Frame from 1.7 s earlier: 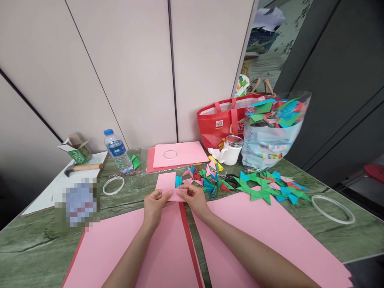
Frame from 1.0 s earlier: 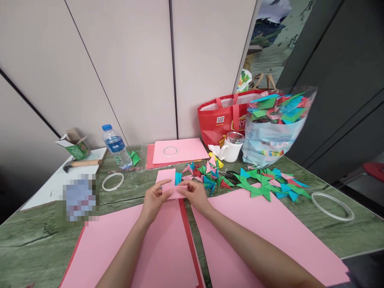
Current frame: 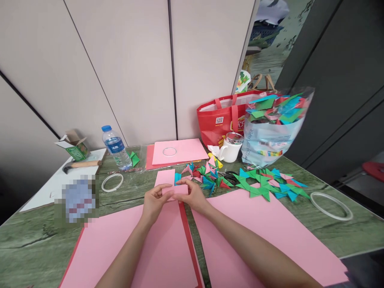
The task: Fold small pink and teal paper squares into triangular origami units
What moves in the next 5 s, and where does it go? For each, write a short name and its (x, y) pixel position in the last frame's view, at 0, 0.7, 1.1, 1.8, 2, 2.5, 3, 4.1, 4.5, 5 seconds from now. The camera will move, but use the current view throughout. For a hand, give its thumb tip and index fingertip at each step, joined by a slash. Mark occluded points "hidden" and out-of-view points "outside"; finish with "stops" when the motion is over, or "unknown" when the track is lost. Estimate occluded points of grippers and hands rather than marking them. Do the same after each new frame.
small pink paper square: (175, 192) (175, 192) (172, 191) (164, 184) (171, 190) (172, 189) stops
left hand: (174, 193)/(173, 186) (176, 197)/(174, 187) (173, 195)/(170, 184) (167, 190)/(162, 179) (172, 194)/(169, 183) (176, 195)/(168, 179) (173, 194)/(169, 185) (169, 186)/(167, 179) stops
right hand: (174, 197)/(176, 185) (175, 198)/(175, 185) (177, 197)/(178, 183) (187, 183)/(186, 176) (180, 189)/(180, 184) (180, 190)/(176, 188) (181, 190)/(176, 186) (181, 188)/(178, 184) (181, 188)/(177, 183) (179, 191)/(176, 178)

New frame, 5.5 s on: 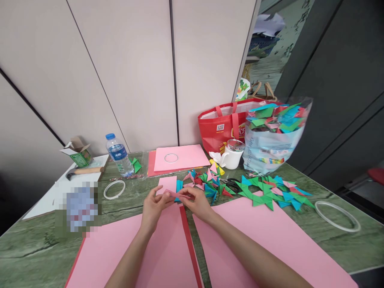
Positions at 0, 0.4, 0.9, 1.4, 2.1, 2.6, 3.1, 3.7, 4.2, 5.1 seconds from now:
small pink paper square: (174, 194) (176, 196) (177, 198) (174, 198) (175, 198) (178, 197) (179, 199) (179, 202) stops
left hand: (170, 192)/(164, 186) (174, 197)/(166, 183) (179, 200)/(167, 181) (172, 199)/(170, 185) (173, 199)/(179, 196) (178, 200)/(178, 196) (177, 199)/(178, 195) (179, 201)/(179, 199) (179, 201)/(179, 202) (180, 201)/(176, 207)
right hand: (181, 197)/(177, 195) (175, 206)/(173, 195) (172, 215)/(171, 194) (181, 198)/(176, 194) (179, 203)/(179, 202) (180, 201)/(183, 185) (181, 200)/(182, 192) (181, 200)/(179, 195) (181, 199)/(180, 197) (181, 198)/(181, 200)

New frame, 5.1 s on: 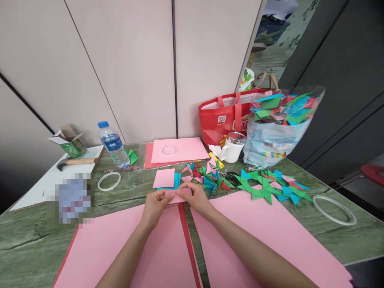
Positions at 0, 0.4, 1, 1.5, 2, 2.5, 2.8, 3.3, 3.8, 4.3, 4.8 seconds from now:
small pink paper square: (176, 196) (175, 195) (178, 195) (179, 192) (178, 191) (178, 191) (178, 191) (177, 190) (173, 188) (170, 184) (176, 186)
left hand: (177, 194)/(173, 200) (180, 201)/(176, 184) (178, 200)/(181, 186) (179, 198)/(181, 191) (178, 197)/(179, 189) (177, 197)/(178, 189) (176, 198)/(178, 190) (176, 197)/(177, 188) (174, 195)/(172, 181) (170, 190)/(161, 171) (167, 186)/(166, 179)
right hand: (178, 191)/(178, 193) (179, 191)/(179, 192) (179, 192)/(179, 194) (179, 195)/(178, 181) (178, 198)/(178, 190) (178, 196)/(178, 191) (178, 199)/(178, 180) (180, 199)/(179, 181) (184, 191)/(182, 178) (187, 181)/(186, 176) (183, 186)/(181, 183)

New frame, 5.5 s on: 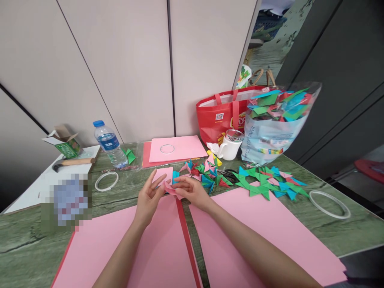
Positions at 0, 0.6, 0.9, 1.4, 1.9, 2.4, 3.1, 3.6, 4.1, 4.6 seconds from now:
small pink paper square: (172, 189) (178, 182) (177, 184) (175, 183) (175, 185) stops
left hand: (165, 185)/(157, 169) (175, 199)/(183, 191) (175, 198)/(180, 196) (174, 192)/(159, 171) (174, 192)/(172, 189) (174, 193)/(171, 192) (173, 192)/(171, 193) (173, 192)/(169, 196) stops
right hand: (176, 190)/(174, 181) (182, 183)/(179, 182) (182, 181)/(179, 182) (175, 197)/(173, 180) (175, 196)/(173, 185) (175, 197)/(174, 186) (175, 197)/(176, 189) (174, 197)/(174, 187) (174, 197)/(175, 194) (176, 201)/(174, 194)

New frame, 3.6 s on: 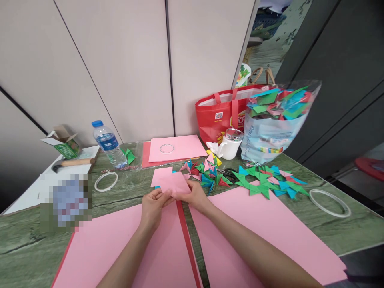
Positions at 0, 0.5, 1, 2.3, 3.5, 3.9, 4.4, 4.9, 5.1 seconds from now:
left hand: (172, 192)/(168, 195) (173, 192)/(169, 197) (172, 191)/(169, 196) (168, 190)/(168, 178) (175, 193)/(170, 179) (174, 192)/(171, 181) stops

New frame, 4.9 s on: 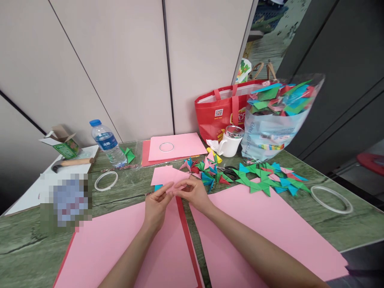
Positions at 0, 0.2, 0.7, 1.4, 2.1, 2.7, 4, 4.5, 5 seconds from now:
small pink paper square: (176, 181) (175, 180) (168, 178) (170, 180) (170, 188) (171, 192) (172, 188) (173, 184) (175, 183)
left hand: (175, 192)/(172, 182) (174, 191)/(171, 181) (168, 190)/(167, 180) (166, 188)/(162, 178) (164, 187)/(163, 177) (166, 188)/(167, 180) (170, 191)/(167, 178) (171, 192)/(167, 177) (170, 189)/(168, 178)
right hand: (174, 191)/(175, 187) (176, 190)/(176, 186) (184, 183)/(183, 181) (178, 190)/(173, 185) (176, 198)/(168, 187) (173, 203)/(169, 187) (171, 201)/(170, 198) (174, 192)/(175, 195) (176, 187)/(177, 191)

